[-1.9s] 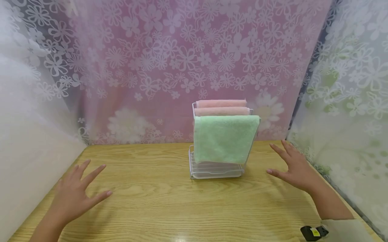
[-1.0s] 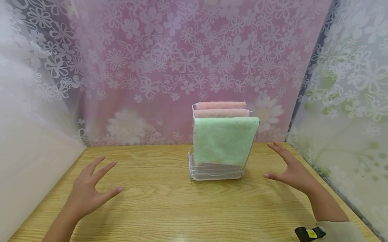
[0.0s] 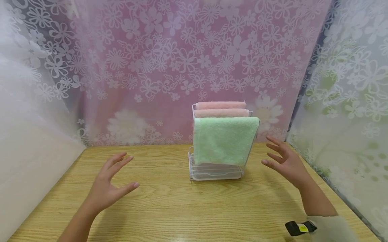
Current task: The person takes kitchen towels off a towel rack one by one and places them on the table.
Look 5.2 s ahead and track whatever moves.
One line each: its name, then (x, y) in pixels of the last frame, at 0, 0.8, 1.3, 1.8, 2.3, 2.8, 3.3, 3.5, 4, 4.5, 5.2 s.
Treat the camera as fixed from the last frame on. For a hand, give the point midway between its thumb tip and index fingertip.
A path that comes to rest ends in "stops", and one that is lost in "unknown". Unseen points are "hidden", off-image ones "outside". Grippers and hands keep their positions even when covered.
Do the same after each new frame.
left hand: (140, 170) (155, 167) (167, 164) (174, 161) unknown
right hand: (268, 148) (265, 138) (263, 130) (264, 126) (261, 126) stops

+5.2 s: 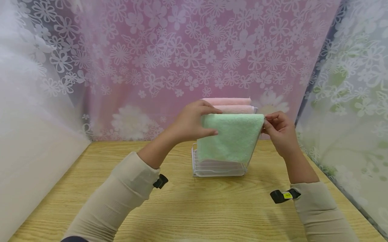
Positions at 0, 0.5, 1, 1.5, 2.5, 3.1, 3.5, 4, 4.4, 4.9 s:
light green towel: (229, 137) (229, 137) (229, 137) (229, 137) (230, 138) (230, 133) (228, 131) (225, 131) stops
left hand: (224, 123) (230, 121) (237, 121) (241, 121) (242, 118) (241, 113) (239, 111) (235, 111) stops

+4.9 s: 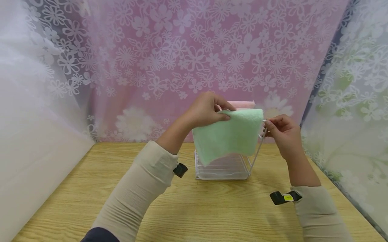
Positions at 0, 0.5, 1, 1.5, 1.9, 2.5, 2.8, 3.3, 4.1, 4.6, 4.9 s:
light green towel: (227, 134) (226, 137) (222, 139) (217, 136) (212, 136) (206, 136) (202, 136) (195, 138) (176, 136) (161, 140) (154, 144)
left hand: (236, 115) (234, 118) (223, 120) (214, 119) (207, 120) (196, 122) (190, 122) (178, 123) (155, 122) (149, 122) (148, 124)

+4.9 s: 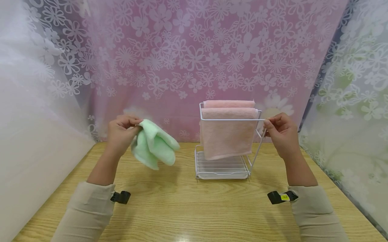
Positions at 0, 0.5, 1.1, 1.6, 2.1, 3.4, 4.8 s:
light green towel: (154, 144) (157, 149) (167, 155) (172, 162) (167, 160) (169, 154) (171, 155)
left hand: (148, 124) (156, 129) (168, 134) (176, 142) (174, 138) (176, 138) (178, 136)

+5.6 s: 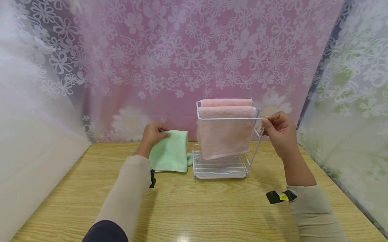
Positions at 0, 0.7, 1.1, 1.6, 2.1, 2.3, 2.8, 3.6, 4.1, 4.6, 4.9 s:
left hand: (174, 133) (176, 134) (180, 133) (183, 132) (184, 130) (184, 128) (184, 125) (188, 121) (193, 116) (200, 113) (205, 110)

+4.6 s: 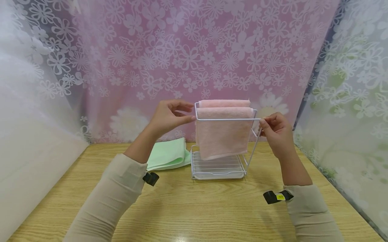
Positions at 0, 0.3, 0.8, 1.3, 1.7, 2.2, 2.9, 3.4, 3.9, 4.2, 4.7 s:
left hand: (199, 113) (203, 111) (211, 111) (220, 112) (225, 111) (229, 109) (231, 112) (233, 112) (233, 109) (233, 106) (232, 104)

